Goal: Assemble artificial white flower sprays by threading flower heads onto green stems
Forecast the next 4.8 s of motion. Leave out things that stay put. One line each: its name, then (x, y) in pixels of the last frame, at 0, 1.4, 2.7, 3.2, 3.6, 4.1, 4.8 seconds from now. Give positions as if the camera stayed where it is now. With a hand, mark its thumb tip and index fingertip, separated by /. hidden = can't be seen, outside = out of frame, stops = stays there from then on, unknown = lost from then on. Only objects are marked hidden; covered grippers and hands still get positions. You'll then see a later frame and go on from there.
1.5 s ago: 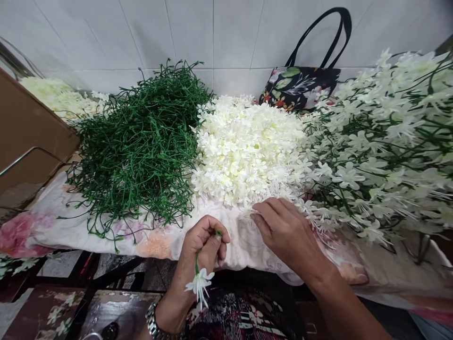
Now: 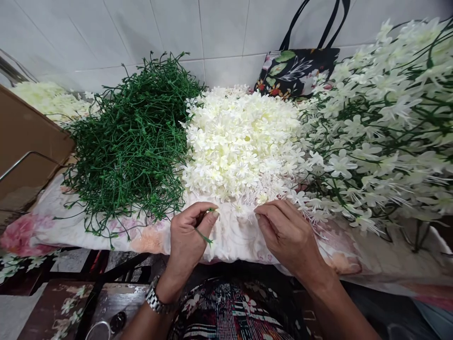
green stem with a white flower: (205, 236) (200, 268) (204, 277) (196, 273) (198, 277) (189, 270) (196, 271)
white flower head: (214, 214) (224, 237) (224, 242) (221, 243) (224, 244) (221, 247) (221, 239)
left hand: (216, 213)/(218, 213) (226, 239)/(224, 239) (225, 242)/(228, 248) (222, 244)/(224, 245) (223, 245)/(227, 248) (219, 244)/(220, 243) (219, 240)/(217, 241)
right hand: (263, 214)/(256, 218) (242, 241)/(234, 252) (234, 243)/(230, 249) (233, 251)/(225, 243) (232, 246)/(229, 249) (230, 246)/(227, 255) (224, 250)/(222, 233)

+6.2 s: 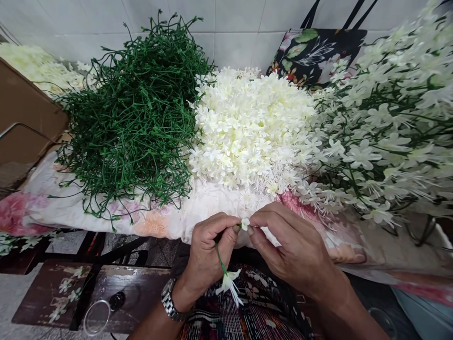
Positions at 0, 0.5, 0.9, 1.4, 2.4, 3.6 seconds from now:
green stem with a white flower: (223, 267) (225, 259) (226, 256) (228, 254) (221, 260) (199, 248)
white flower head: (245, 224) (245, 220) (243, 219) (241, 218) (241, 225) (237, 235)
left hand: (237, 225)/(247, 231) (235, 223)/(244, 236) (233, 222)/(240, 239) (235, 222)/(239, 243) (238, 225)/(238, 241) (240, 239)/(235, 247)
right hand: (256, 224)/(252, 235) (253, 221)/(249, 226) (250, 220)/(245, 226) (246, 220)/(244, 228) (251, 224)/(245, 233) (253, 236)/(242, 236)

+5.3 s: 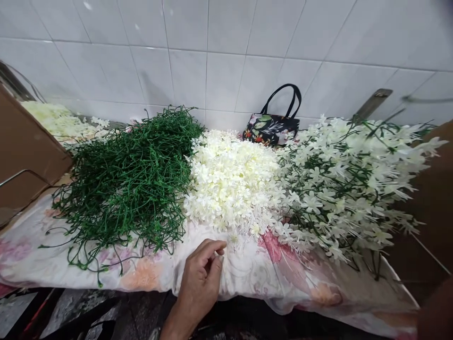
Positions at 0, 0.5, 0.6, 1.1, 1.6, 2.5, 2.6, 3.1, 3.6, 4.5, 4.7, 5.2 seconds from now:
white flower head: hidden hidden hidden hidden hidden (221, 260) (224, 262) (215, 256) (222, 255) (224, 276) (226, 274) (229, 264)
left hand: (219, 254)/(228, 249) (217, 253)/(227, 255) (217, 253)/(227, 255) (228, 218)/(231, 219) (211, 253)/(220, 261) (212, 259)/(217, 271) (212, 259)/(217, 272) (204, 257)/(206, 270) (213, 258)/(216, 268) (217, 272)/(223, 279) (212, 272)/(220, 280) (171, 243)/(184, 245)

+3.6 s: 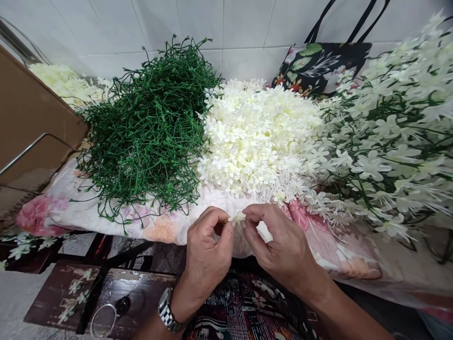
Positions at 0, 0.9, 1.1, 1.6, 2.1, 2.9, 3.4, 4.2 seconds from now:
white flower head: (237, 219) (239, 239) (242, 237) (245, 228) (256, 225) (265, 220) (263, 223) (249, 239)
thin forked green stem: hidden hidden hidden (188, 193) (227, 216) (232, 233) (225, 216) (229, 237)
left hand: (227, 221)/(231, 231) (231, 234)/(238, 242) (226, 235)/(234, 243) (183, 204)/(196, 207) (215, 234)/(233, 236) (223, 254)/(221, 273) (229, 217)/(217, 234) (227, 244)/(239, 245)
right hand: (250, 220)/(242, 220) (250, 235)/(239, 237) (253, 233)/(243, 235) (256, 231)/(247, 231) (268, 225)/(260, 225) (279, 219)/(274, 221) (276, 223)/(271, 224) (256, 231)/(250, 234)

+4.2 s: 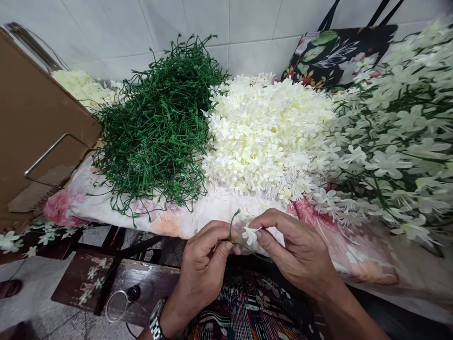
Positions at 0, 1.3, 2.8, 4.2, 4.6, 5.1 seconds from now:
white flower head: (250, 235) (248, 246) (248, 245) (243, 234) stops
thin forked green stem: (231, 232) (221, 262) (237, 246) (237, 238) (239, 237) (237, 242)
left hand: (229, 240)/(240, 240) (238, 236)/(240, 244) (244, 236)/(244, 254) (239, 229)/(240, 247) (238, 231)/(243, 247) (242, 234)/(240, 252)
right hand: (258, 228)/(252, 230) (255, 239)/(247, 244) (252, 238)/(248, 242) (249, 232)/(243, 237) (249, 232)/(244, 239) (250, 235)/(239, 236)

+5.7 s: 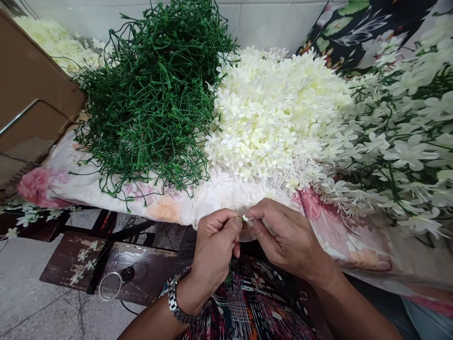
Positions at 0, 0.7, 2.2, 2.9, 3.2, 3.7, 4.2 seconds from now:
white flower head: (246, 218) (241, 218) (247, 232) (245, 230) (247, 232) (245, 229) (240, 224)
thin forked green stem: (231, 264) (233, 266) (237, 250) (237, 259) (238, 242) (238, 236) (234, 231)
left hand: (251, 213)/(246, 231) (249, 214)/(244, 231) (242, 226)/(247, 242) (241, 230)/(243, 233) (241, 232)/(249, 239) (242, 227)/(250, 244) (246, 230)/(246, 245)
right hand: (253, 219)/(249, 225) (249, 218)/(244, 228) (251, 227)/(248, 235) (258, 236)/(256, 227) (254, 233)/(253, 238) (251, 228)/(250, 238) (257, 223)/(248, 222)

